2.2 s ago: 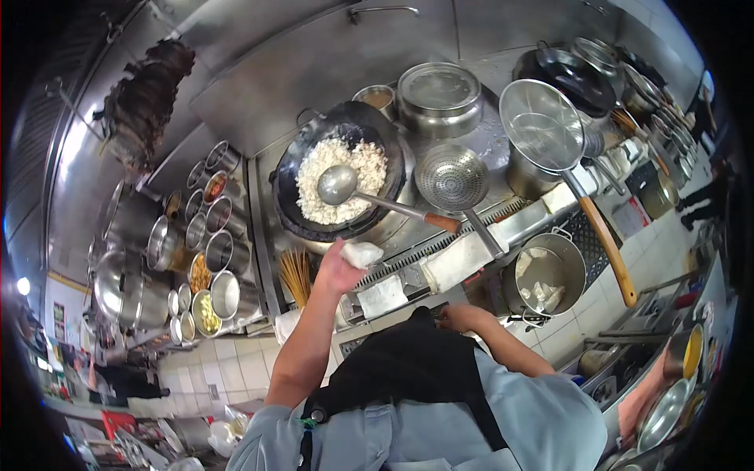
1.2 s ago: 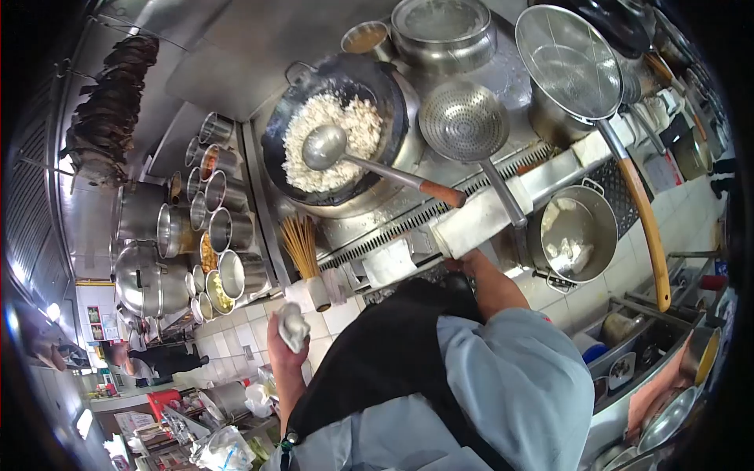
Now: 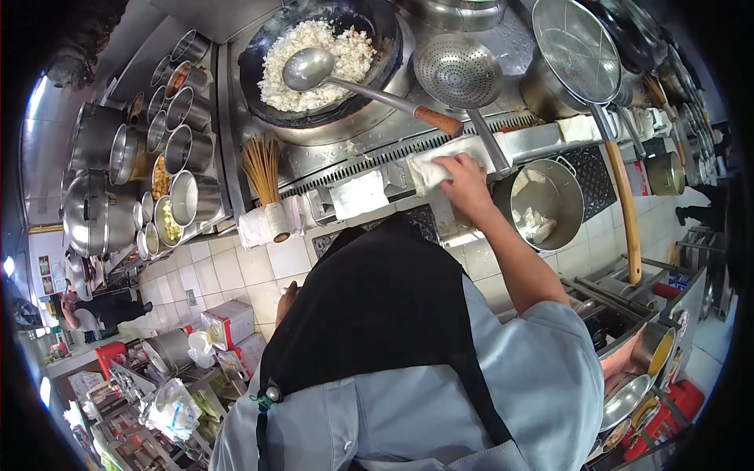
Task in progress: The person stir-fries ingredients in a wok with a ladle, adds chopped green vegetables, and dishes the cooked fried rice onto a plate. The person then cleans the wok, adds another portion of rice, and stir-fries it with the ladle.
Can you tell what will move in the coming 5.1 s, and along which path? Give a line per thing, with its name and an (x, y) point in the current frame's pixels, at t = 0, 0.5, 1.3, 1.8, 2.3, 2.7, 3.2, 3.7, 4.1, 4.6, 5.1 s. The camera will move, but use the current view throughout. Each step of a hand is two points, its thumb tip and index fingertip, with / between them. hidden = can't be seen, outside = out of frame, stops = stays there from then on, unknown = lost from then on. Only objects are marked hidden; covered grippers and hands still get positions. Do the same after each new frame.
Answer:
black wok: (319, 61) (319, 61) (319, 61) (319, 61) (316, 52) (320, 51) (321, 66) (340, 111) stops
steel ladle with wooden handle: (363, 91) (363, 91) (363, 91) (343, 52) (339, 31) (350, 88) (358, 112) (345, 128) (339, 115) (381, 141) (350, 154)
crumpled white cloth: hidden hidden (280, 284) (312, 141) (325, 128) (328, 125) (323, 155) (341, 238) (351, 231) stops
left hand: (293, 284)/(309, 291) (298, 294)/(308, 303) (258, 271)/(281, 261) (286, 130)/(311, 125) (312, 108)/(327, 102) (312, 108)/(324, 105) (314, 137)/(320, 134) (333, 221)/(334, 207) (339, 213)/(338, 198) stops
right hand: (444, 182)/(438, 161) (436, 188)/(429, 162) (416, 110)/(393, 122) (374, 142)/(377, 95) (339, 72)/(341, 73) (377, 128)/(375, 97) (395, 170)/(399, 157) (368, 192)/(376, 189) (363, 190)/(371, 168) (400, 244)/(390, 229) (363, 242)/(358, 222)

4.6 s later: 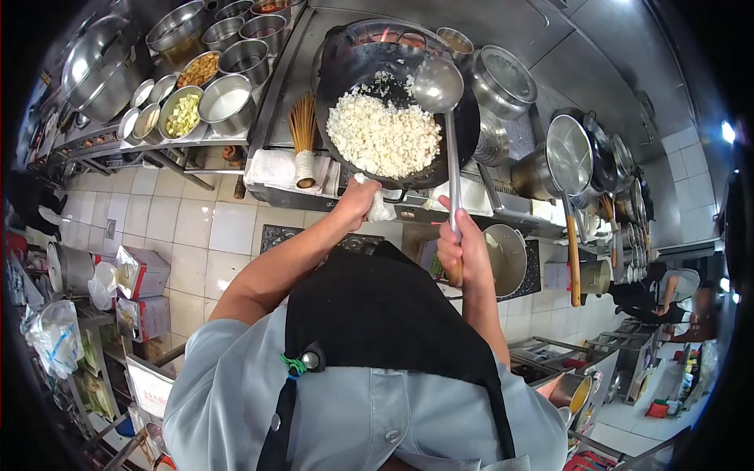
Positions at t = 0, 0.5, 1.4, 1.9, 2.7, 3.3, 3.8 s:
steel ladle with wooden handle: (451, 147) (418, 145) (411, 143) (410, 122) (424, 156) (424, 179) (394, 139)
right hand: (455, 212)/(442, 203) (422, 203)/(417, 190) (431, 190)/(417, 184) (420, 164)/(410, 158) (439, 215)/(428, 205) (444, 255)/(441, 237) (411, 204)/(416, 186)

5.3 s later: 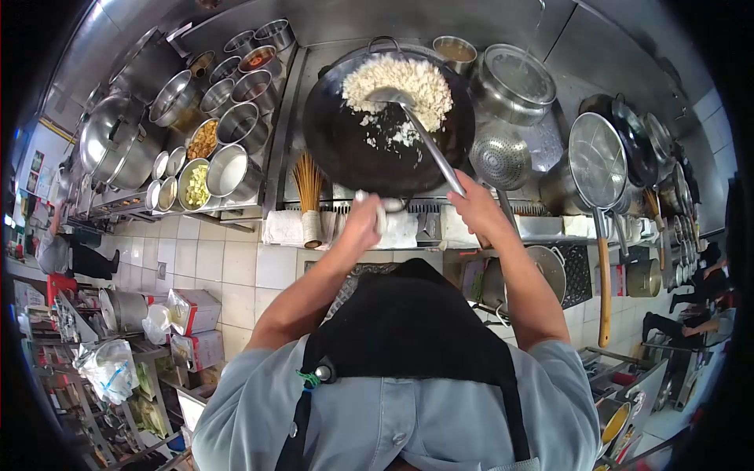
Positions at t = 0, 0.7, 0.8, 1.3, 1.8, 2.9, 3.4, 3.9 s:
black wok: (389, 120) (392, 112) (392, 126) (389, 102) stops
steel ladle with wooden handle: (426, 139) (433, 134) (436, 130) (450, 127) (450, 82) (392, 54) (426, 42) (387, 53)
crumpled white cloth: (377, 215) (384, 203) (387, 215) (401, 191) (304, 331) hidden hidden (298, 230)
left hand: (380, 192)/(386, 186) (385, 185)/(388, 174) (387, 198)/(388, 185) (397, 161)/(404, 175) (289, 316)/(299, 317) (306, 329)/(301, 330) (307, 338)/(307, 341) (284, 212)/(303, 209)
right hand: (455, 203)/(453, 180) (467, 192)/(471, 165) (468, 194)/(473, 172) (464, 135)/(465, 131) (466, 41)/(469, 58) (397, 1)/(406, 14) (436, 8)/(436, 20) (387, 6)/(395, 19)

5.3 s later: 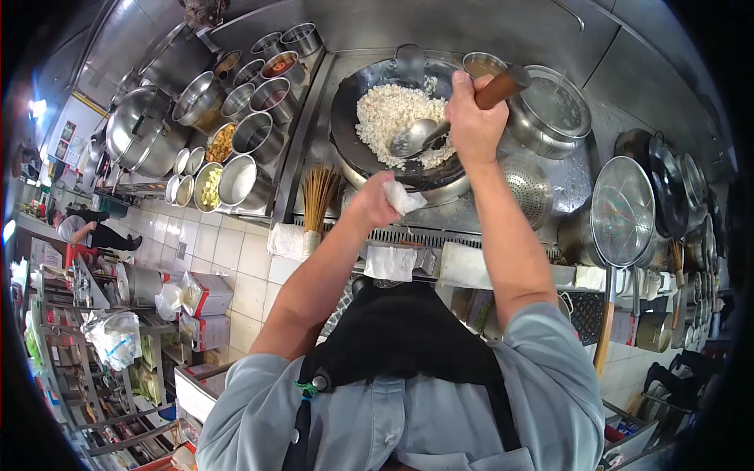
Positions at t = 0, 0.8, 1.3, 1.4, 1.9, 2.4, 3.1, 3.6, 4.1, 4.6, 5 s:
black wok: (406, 122) (397, 177) (393, 190) (397, 188) stops
steel ladle with wooden handle: (448, 125) (400, 231) (332, 260) (346, 248) (368, 316) (424, 254) (365, 246) (342, 234) (371, 248) (366, 283) (368, 312)
crumpled white cloth: (403, 198) (382, 284) (375, 294) (375, 292) (377, 293) (372, 293) stops
left hand: (391, 170)/(409, 178) (378, 262)/(389, 258) (376, 276)/(381, 272) (376, 277)/(381, 273) (375, 274)/(380, 269) (373, 276)/(377, 272) (367, 275)/(370, 262) stops
right hand: (455, 83)/(461, 102) (434, 190)/(442, 218) (358, 222)/(370, 244) (365, 205)/(378, 228) (386, 273)/(401, 295) (495, 220)/(490, 243) (378, 169)/(393, 197) (355, 174)/(370, 197) (400, 208)/(409, 231) (384, 236)/(399, 260) (391, 271)/(407, 292)

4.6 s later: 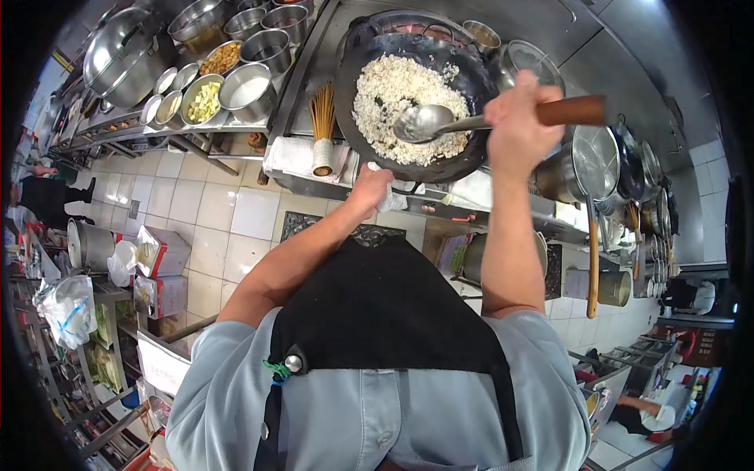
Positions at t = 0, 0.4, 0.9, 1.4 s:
steel ladle with wooden handle: (474, 122) (474, 149) (495, 121) (502, 111)
right hand: (511, 75)/(510, 99) (516, 98)/(518, 123) (553, 77)/(551, 99) (548, 67)/(547, 91)

